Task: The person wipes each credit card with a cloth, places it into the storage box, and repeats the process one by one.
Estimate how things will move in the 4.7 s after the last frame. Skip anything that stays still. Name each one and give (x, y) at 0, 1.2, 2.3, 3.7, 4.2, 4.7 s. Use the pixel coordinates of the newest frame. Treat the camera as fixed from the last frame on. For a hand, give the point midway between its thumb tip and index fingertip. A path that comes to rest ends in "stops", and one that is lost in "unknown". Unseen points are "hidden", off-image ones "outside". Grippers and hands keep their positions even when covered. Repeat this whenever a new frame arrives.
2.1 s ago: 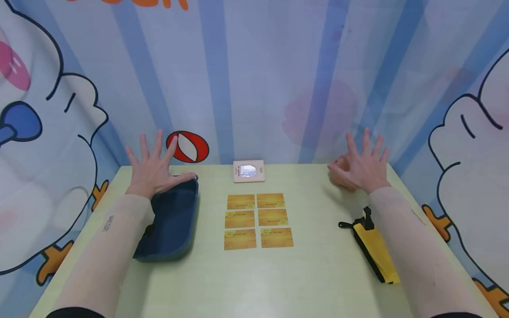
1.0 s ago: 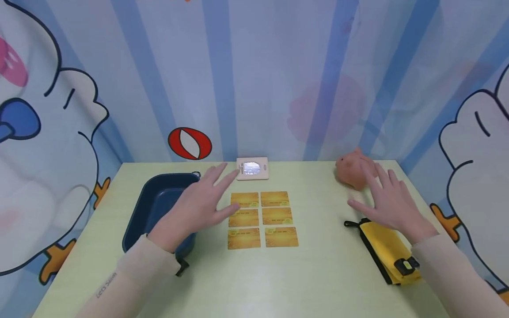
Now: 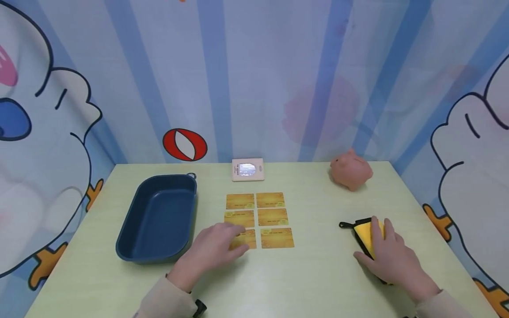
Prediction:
yellow cloth with black trim: (377, 247) (378, 246) (376, 245) (372, 244) (370, 242) (365, 239)
left hand: (247, 235) (235, 233) (236, 234) (237, 236) (238, 236) (236, 230)

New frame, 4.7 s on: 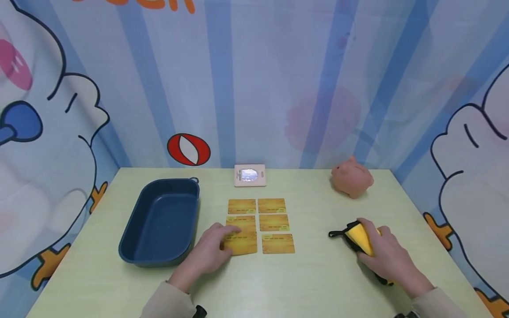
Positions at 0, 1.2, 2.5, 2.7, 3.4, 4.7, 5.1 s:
yellow cloth with black trim: (366, 246) (333, 218) (282, 222) (282, 219) (273, 217) (288, 213) (293, 212)
gold credit card: (240, 243) (261, 225) hidden hidden hidden (260, 211) (258, 210)
left hand: (238, 234) (251, 216) (269, 215) (269, 216) (267, 211) (252, 204) (249, 202)
right hand: (350, 230) (320, 206) (271, 213) (271, 210) (262, 218) (282, 210) (286, 207)

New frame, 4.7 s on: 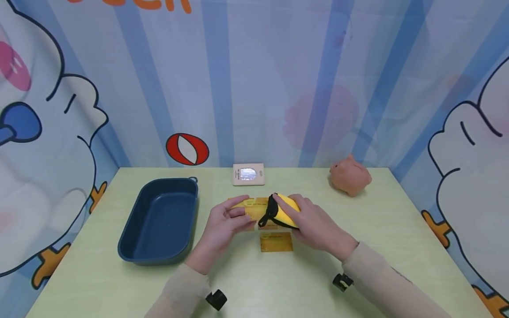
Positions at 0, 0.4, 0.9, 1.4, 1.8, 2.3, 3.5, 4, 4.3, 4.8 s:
yellow cloth with black trim: (286, 212) (291, 211) (295, 209) (296, 208) (300, 207) (300, 208) (279, 201) (260, 209) stops
gold credit card: (258, 209) (256, 209) (244, 206) (219, 199) (195, 192) (204, 191) (247, 205) hidden hidden hidden
left hand: (250, 203) (247, 201) (236, 199) (214, 196) (188, 188) (198, 188) (236, 198) (251, 201) (252, 202) (248, 199)
right hand: (280, 209) (284, 206) (287, 204) (288, 204) (292, 203) (293, 203) (273, 197) (255, 208) stops

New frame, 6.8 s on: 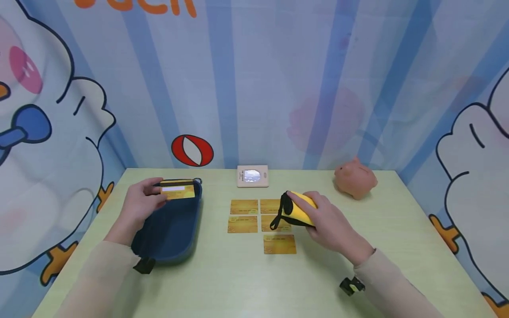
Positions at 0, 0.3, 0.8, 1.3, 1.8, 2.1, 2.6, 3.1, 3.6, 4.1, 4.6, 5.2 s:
yellow cloth with black trim: (300, 209) (303, 210) (302, 211) (302, 212) (303, 209) (304, 209) (304, 210) (302, 211) (300, 211) (298, 211) (297, 212) (284, 210)
gold credit card: (177, 189) (177, 198) (183, 205) stops
gold credit card: (243, 224) (243, 224) (243, 224) (243, 224) (243, 224) (243, 224) (243, 224) (243, 224) (243, 228) (241, 227) (239, 226) (255, 218)
left hand: (173, 184) (174, 192) (179, 197) (180, 196) (195, 178) (231, 196) (240, 211) (240, 216) (240, 219) (240, 222) (238, 218) (248, 209)
right hand: (293, 204) (296, 205) (296, 207) (296, 207) (298, 204) (298, 203) (298, 204) (297, 204) (294, 205) (293, 205) (291, 205) (279, 204)

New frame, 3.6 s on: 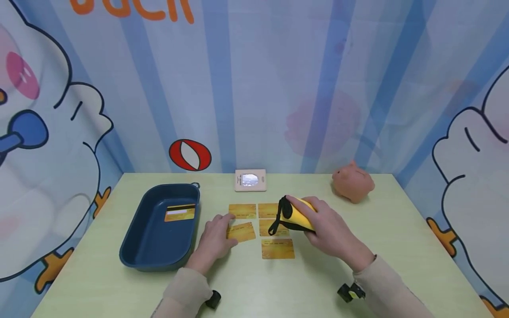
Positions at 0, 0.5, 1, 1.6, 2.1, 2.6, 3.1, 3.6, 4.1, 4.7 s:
yellow cloth with black trim: (298, 215) (296, 215) (295, 215) (282, 213) (266, 220) (265, 219) (264, 218) (265, 216) (272, 215) (279, 216)
gold credit card: (241, 232) (239, 232) (237, 231) (253, 222) hidden hidden hidden hidden (248, 214) (243, 214)
left hand: (238, 223) (238, 226) (236, 223) (246, 213) (252, 212) (256, 209) (253, 206) (247, 207) (243, 204) (234, 205)
right hand: (292, 208) (291, 208) (289, 209) (277, 208) (263, 216) (258, 218) (259, 216) (263, 213) (269, 213) (276, 211)

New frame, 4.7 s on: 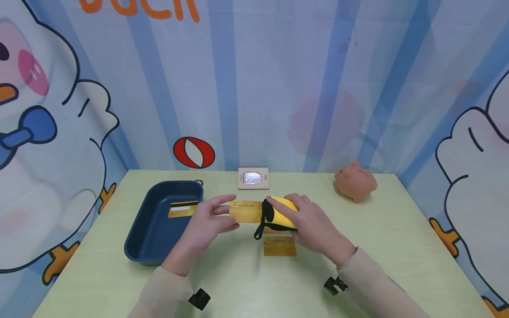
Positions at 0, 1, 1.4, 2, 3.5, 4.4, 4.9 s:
yellow cloth with black trim: (282, 214) (294, 214) (298, 213) (298, 215) (293, 214) (247, 202) (252, 206)
gold credit card: (246, 211) (185, 192) (176, 196) (183, 205) (177, 187) hidden hidden
left hand: (237, 203) (181, 184) (176, 187) (180, 198) (173, 182) (242, 196) (241, 197)
right hand: (278, 209) (289, 208) (292, 208) (292, 209) (287, 208) (241, 202) (250, 204)

